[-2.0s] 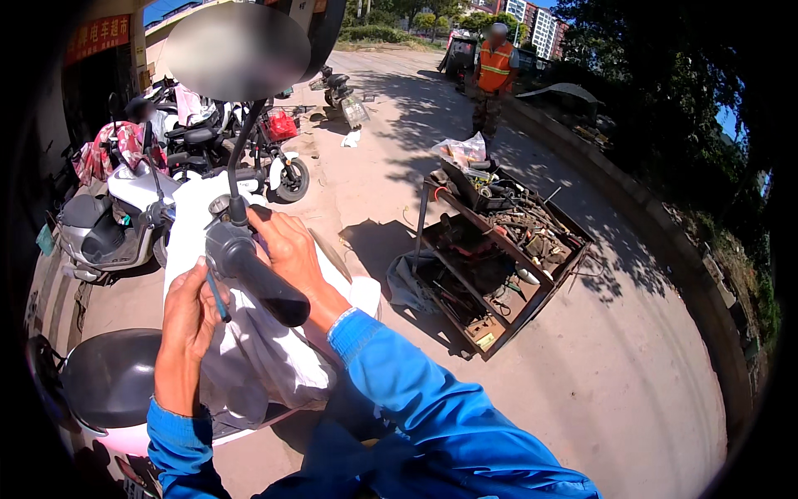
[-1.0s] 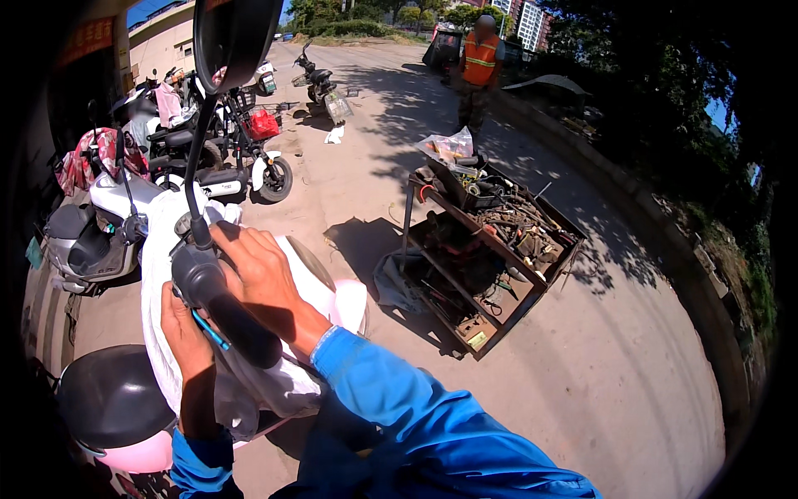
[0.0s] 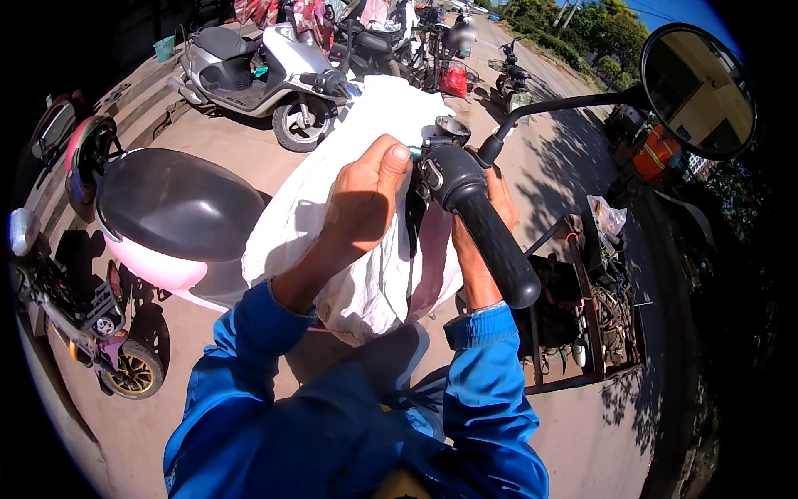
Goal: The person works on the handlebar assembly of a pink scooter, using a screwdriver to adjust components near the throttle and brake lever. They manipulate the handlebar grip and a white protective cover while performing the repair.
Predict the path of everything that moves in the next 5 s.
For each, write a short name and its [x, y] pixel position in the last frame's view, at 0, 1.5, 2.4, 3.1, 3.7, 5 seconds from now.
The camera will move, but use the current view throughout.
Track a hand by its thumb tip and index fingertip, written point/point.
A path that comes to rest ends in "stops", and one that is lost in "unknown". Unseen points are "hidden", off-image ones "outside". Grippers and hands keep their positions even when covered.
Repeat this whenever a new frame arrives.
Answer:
teal L-shaped hex key: [413, 153] [380, 139] [401, 187] [386, 186] [401, 195] [407, 160]
left hand: [399, 144]/[399, 168] [392, 156]/[377, 134] [404, 130]/[407, 165] [402, 130]/[400, 163] [405, 132]/[414, 162] [397, 157]/[402, 179]
right hand: [463, 185]/[477, 159] [443, 183]/[466, 151] [445, 184]/[473, 150] [445, 175]/[470, 145] [443, 182]/[472, 149] [463, 181]/[478, 156]

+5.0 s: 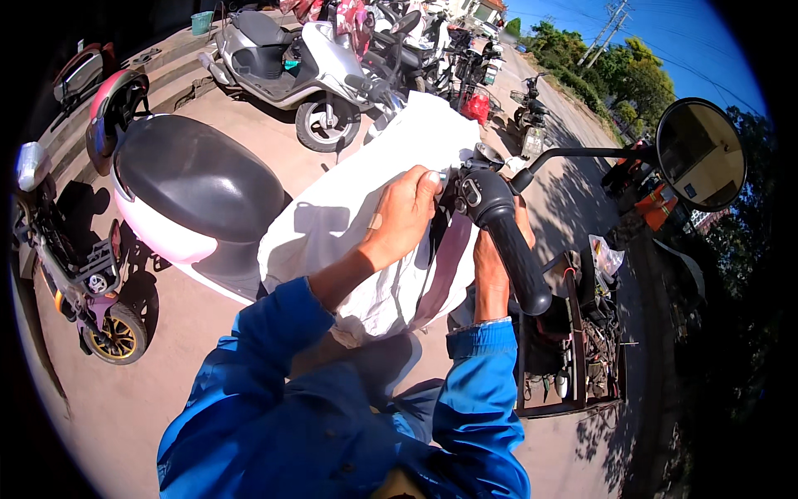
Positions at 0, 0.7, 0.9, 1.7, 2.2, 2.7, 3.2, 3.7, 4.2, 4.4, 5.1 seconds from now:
teal L-shaped hex key: [443, 177] [437, 237] [411, 228] hidden hidden hidden hidden hidden [438, 185] [443, 172] [438, 209]
left hand: [436, 173]/[434, 194] [455, 181]/[461, 205] [425, 170]/[433, 192] [422, 182]/[413, 161] [411, 173]/[408, 154] [423, 173]/[433, 169] [432, 178]/[432, 174] [436, 194]/[424, 178] [437, 187]/[432, 187] [433, 169]/[433, 189] [450, 159]/[450, 183]
right hand: [488, 205]/[505, 184] [487, 212]/[507, 186] [470, 198]/[492, 174] [480, 201]/[502, 180] [472, 197]/[497, 176] [467, 195]/[491, 175] [463, 195]/[488, 172] [469, 200]/[491, 177] [476, 208]/[497, 180] [474, 206]/[503, 180] [474, 203]/[503, 178]

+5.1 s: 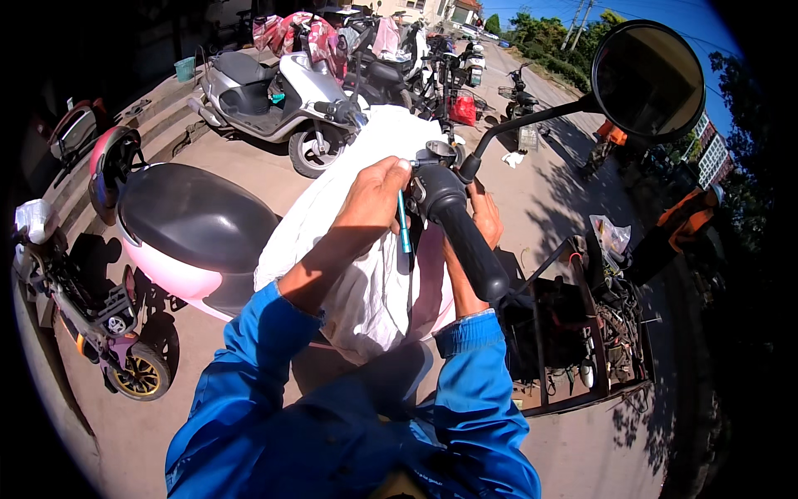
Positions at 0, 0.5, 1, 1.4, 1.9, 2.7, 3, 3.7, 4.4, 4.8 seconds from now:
teal L-shaped hex key: [403, 215] [410, 164] [407, 173] [386, 162] [418, 187] [402, 261] [400, 256] [401, 246] hidden hidden
left hand: [404, 164]/[411, 187] [401, 165]/[398, 174] [402, 175]/[402, 175] [383, 167]/[393, 173] [412, 187]/[421, 197] [413, 185]/[421, 203] [412, 182]/[417, 207] [399, 175]/[418, 194] [403, 203]/[394, 183] [405, 207]/[398, 184]
right hand: [439, 203]/[464, 172] [445, 202]/[463, 173] [449, 208]/[460, 178] [443, 207]/[463, 173] [464, 202]/[473, 176] [462, 198]/[470, 179] [457, 203]/[470, 176] [444, 205]/[466, 173] [440, 198]/[458, 169] [439, 199]/[456, 172]

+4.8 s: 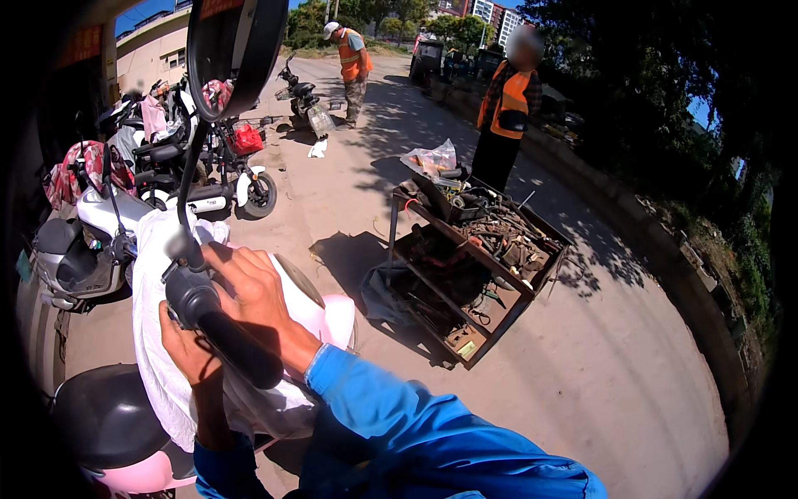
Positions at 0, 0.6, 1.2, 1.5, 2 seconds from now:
teal L-shaped hex key: hidden [200, 324] [191, 317] [194, 319] [185, 265]
left hand: [202, 308]/[185, 289] [166, 287]/[192, 299] [168, 278]/[184, 306] [167, 281]/[185, 302] [172, 273]/[177, 287]
right hand: [215, 284]/[208, 250] [205, 353]/[204, 330] [203, 347]/[199, 347] [202, 349]/[201, 347] [199, 325]/[195, 331]

